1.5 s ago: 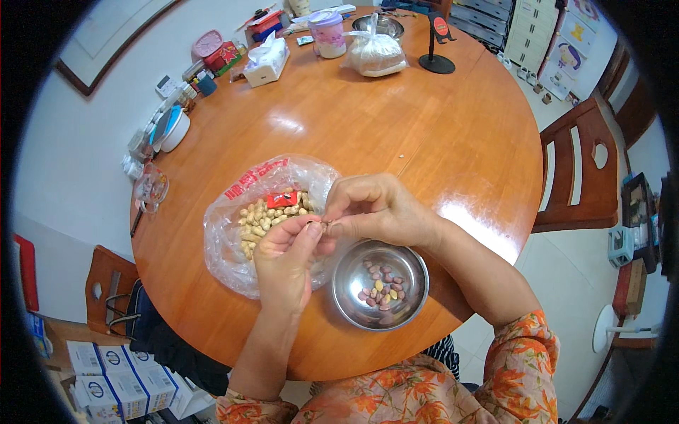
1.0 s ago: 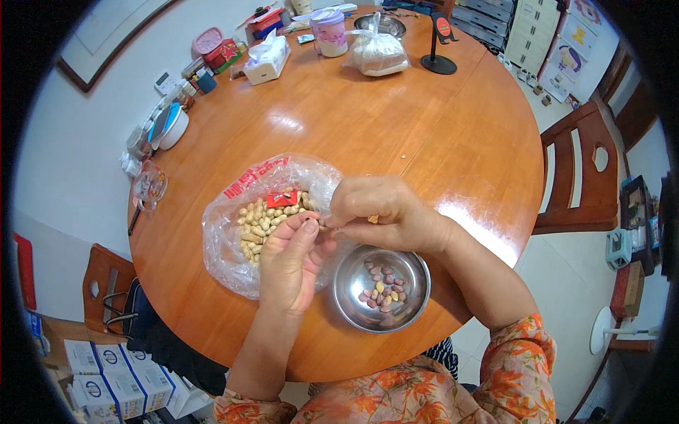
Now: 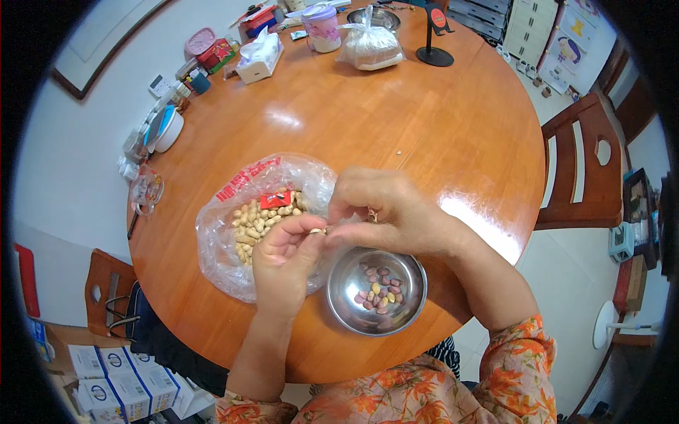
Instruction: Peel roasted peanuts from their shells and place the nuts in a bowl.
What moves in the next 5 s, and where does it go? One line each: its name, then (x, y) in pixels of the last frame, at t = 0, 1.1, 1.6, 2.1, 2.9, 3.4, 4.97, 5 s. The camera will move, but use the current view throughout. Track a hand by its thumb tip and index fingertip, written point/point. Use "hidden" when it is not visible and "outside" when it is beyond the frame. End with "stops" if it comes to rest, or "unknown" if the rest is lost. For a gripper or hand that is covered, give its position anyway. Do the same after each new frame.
roasted peanut in shell: (319, 230) (319, 222) (372, 195) hidden hidden hidden hidden hidden
left hand: (317, 233)/(318, 223) (313, 226)/(314, 214) (370, 198)/(370, 192) (278, 229)/(279, 222) (313, 242)/(320, 232) (314, 239)/(327, 231) (324, 252)/(325, 243) (325, 253)/(325, 244)
right hand: (338, 237)/(340, 219) (337, 236)/(333, 220) (386, 202)/(380, 190) (371, 186)/(371, 183) (345, 229)/(329, 218) (340, 242)/(316, 231) (330, 251)/(321, 240) (331, 252)/(322, 241)

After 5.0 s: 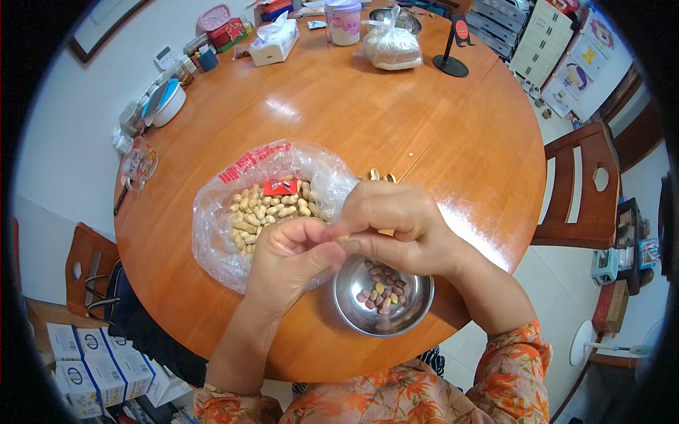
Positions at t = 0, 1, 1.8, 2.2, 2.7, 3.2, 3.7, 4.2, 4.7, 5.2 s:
roasted peanut in shell: (341, 237) (334, 230) (330, 219) (319, 221) (363, 196) hidden hidden hidden hidden hidden
roasted peanut in shell: hidden hidden hidden hidden hidden (309, 229) (313, 222) (329, 212) (336, 208) (338, 212)
left hand: (336, 248)/(336, 239) (332, 236)/(342, 245) (316, 221)/(334, 229) (315, 223)/(332, 221) (358, 203)/(357, 194) (306, 233)/(298, 225) (303, 213)/(297, 190) (324, 218)/(322, 189) (332, 219)/(328, 200) (329, 223)/(328, 204)
right hand: (346, 248)/(337, 235) (346, 238)/(336, 225) (356, 223)/(338, 211) (373, 248)/(361, 239) (386, 183)/(375, 176) (382, 188)/(374, 183) (358, 226)/(344, 209) (350, 227)/(333, 201) (350, 216)/(346, 200) (350, 218)/(352, 213)

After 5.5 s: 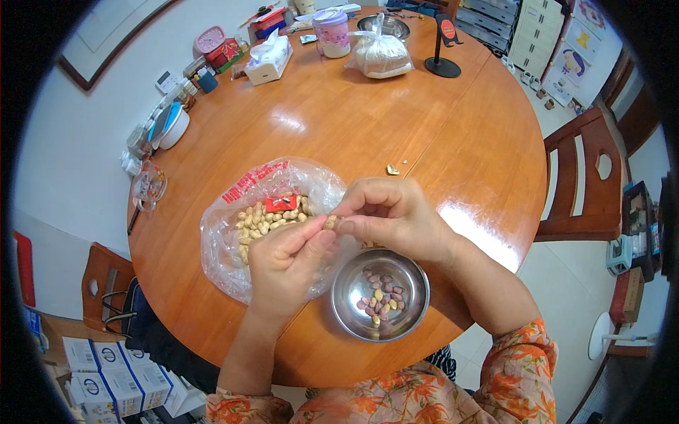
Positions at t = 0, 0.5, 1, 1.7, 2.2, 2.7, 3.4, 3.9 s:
roasted peanut in shell: (330, 223) (348, 245) (340, 242) hidden hidden hidden hidden hidden
left hand: (325, 234)/(329, 218) (337, 251)/(350, 238) (332, 245)/(341, 236) (321, 229)/(325, 205) (291, 251)/(291, 243) (314, 231)/(314, 218) (312, 226)/(322, 220) (326, 233)/(329, 224)
right hand: (342, 226)/(339, 222) (366, 251)/(359, 244) (375, 262)/(368, 257) (376, 193)/(374, 189) (367, 200)/(369, 200) (346, 249)/(334, 226) (345, 233)/(346, 222) (339, 236)/(333, 227)

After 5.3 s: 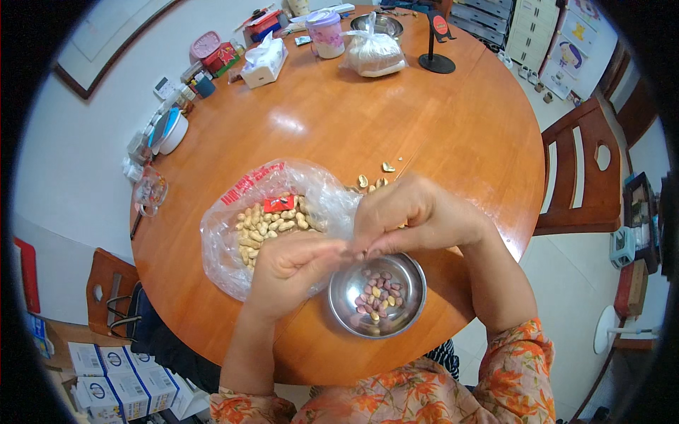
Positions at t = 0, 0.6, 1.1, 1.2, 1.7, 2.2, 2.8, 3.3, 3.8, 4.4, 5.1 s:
roasted peanut in shell: hidden hidden hidden hidden (334, 236) (332, 229) (330, 226) (331, 229) (330, 228) (336, 230) (360, 260)
left hand: (336, 253)/(342, 244) (298, 232)/(308, 228) (295, 240)/(295, 233) (295, 240)/(298, 225) (330, 247)/(316, 200) (326, 236)/(330, 236) (333, 240)/(326, 227) (333, 240)/(330, 241) (323, 235)/(329, 237) (333, 241)/(334, 238) (345, 273)/(346, 260)
right hand: (369, 256)/(360, 250) (381, 221)/(375, 213) (376, 206)/(368, 199) (373, 207)/(365, 201) (349, 239)/(327, 229) (347, 236)/(335, 221) (342, 232)/(336, 224) (340, 233)/(334, 227) (339, 231)/(331, 224) (348, 232)/(340, 230) (374, 262)/(365, 257)

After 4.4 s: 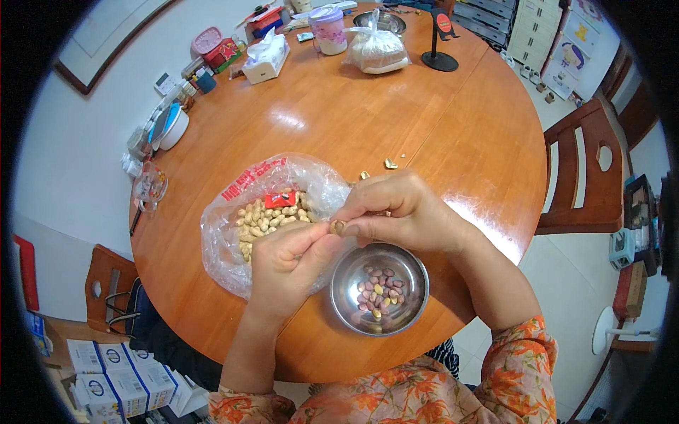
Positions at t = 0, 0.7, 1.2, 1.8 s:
roasted peanut in shell: (337, 227) (362, 257) (352, 253) (330, 249)
left hand: (335, 238)/(336, 235) (347, 270)/(347, 257) (342, 262)/(343, 247) (332, 258)/(335, 240)
right hand: (350, 229)/(342, 227) (376, 260)/(367, 254) (373, 257)/(366, 252) (387, 265)/(373, 264)

